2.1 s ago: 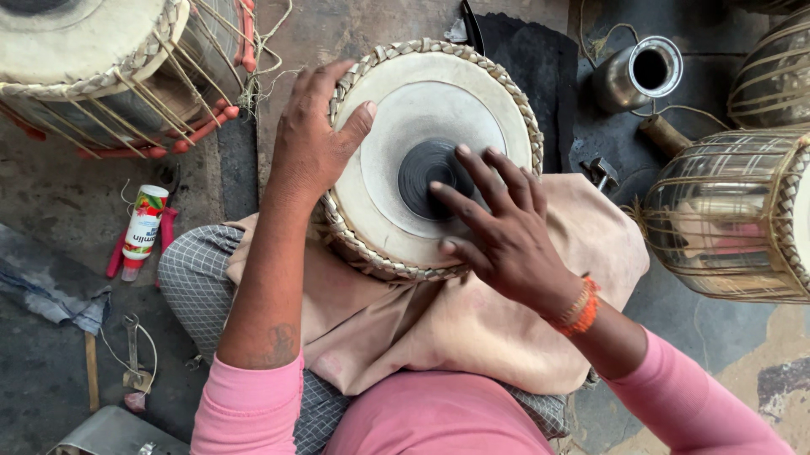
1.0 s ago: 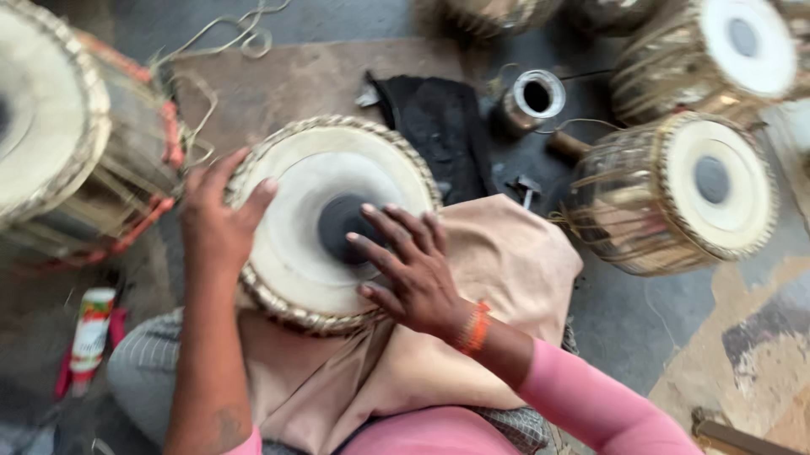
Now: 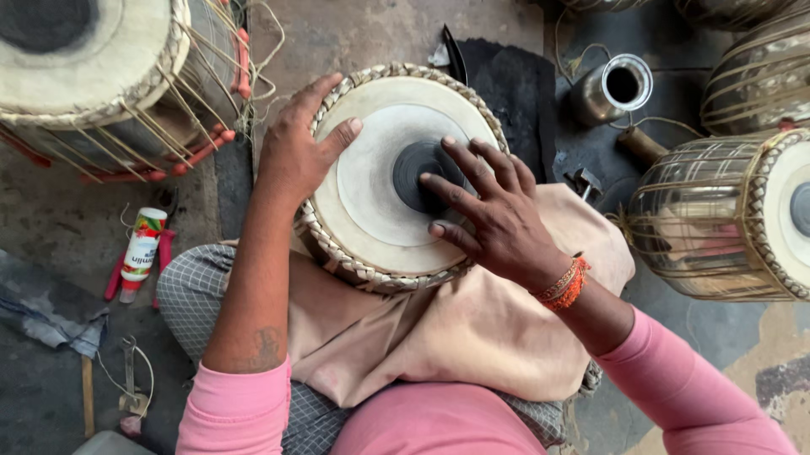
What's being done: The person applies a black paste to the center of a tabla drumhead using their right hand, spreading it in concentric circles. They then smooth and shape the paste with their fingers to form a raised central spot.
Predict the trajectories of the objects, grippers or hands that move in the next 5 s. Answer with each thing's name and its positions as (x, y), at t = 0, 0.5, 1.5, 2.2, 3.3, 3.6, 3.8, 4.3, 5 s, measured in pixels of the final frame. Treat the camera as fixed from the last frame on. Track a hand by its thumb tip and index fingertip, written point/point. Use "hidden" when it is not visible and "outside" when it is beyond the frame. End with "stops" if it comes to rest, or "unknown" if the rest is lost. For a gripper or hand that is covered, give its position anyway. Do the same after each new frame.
left hand: (362, 125)/(335, 77) (364, 123)/(334, 76) (367, 126)/(330, 62) (356, 137)/(333, 82) (359, 131)/(334, 91) (375, 126)/(358, 76) (379, 130)/(360, 78) (378, 133)/(356, 79) (369, 131)/(348, 84)
right hand: (435, 226)/(428, 178) (434, 228)/(427, 177) (445, 202)/(450, 146) (433, 207)/(440, 156) (457, 203)/(469, 148) (453, 204)/(457, 147) (442, 225)/(434, 168) (430, 218)/(422, 161) (439, 206)/(435, 151)

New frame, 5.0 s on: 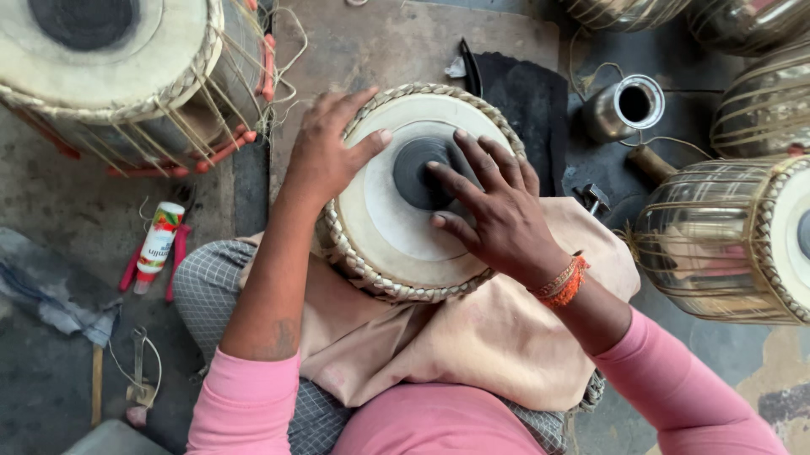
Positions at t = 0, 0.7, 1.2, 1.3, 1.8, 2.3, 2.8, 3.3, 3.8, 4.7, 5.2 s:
small tabla drum with cream head, black center and braided rim: (421, 193) (385, 192) (417, 192) (421, 190) (428, 195) (430, 193) (430, 193) (431, 188) (436, 188) (436, 187) (426, 182)
left hand: (384, 139)/(365, 92) (346, 149)/(311, 118) (386, 131)/(369, 75) (385, 130)/(369, 79) (396, 138)/(378, 84) (398, 138)/(378, 83) (395, 134)/(378, 83) (384, 142)/(341, 81) (395, 149)/(366, 90) (389, 151)/(358, 95) (392, 145)/(362, 82)
right hand: (450, 215)/(448, 161) outside (459, 215)/(456, 158) (447, 224)/(440, 168) (439, 220)/(429, 170) (429, 229)/(424, 177) (429, 227)/(427, 177) (466, 202)/(477, 150) (435, 239)/(428, 190) (430, 239)/(431, 188) (438, 245)/(434, 191)

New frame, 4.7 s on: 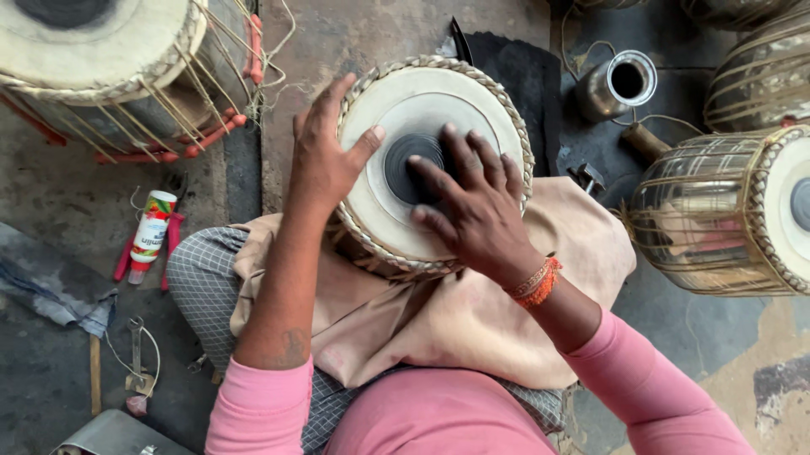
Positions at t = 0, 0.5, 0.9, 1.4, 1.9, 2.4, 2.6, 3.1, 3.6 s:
left hand: (382, 133)/(349, 75) (385, 126)/(353, 63) (382, 127)/(350, 67) (371, 138)/(332, 86) (374, 133)/(329, 84) (393, 127)/(361, 60) (390, 129)/(360, 61) (389, 130)/(357, 62) (387, 127)/(352, 61)
right hand: (426, 219)/(426, 168) (434, 225)/(428, 171) (433, 216)/(432, 164) (432, 203)/(435, 143) unknown

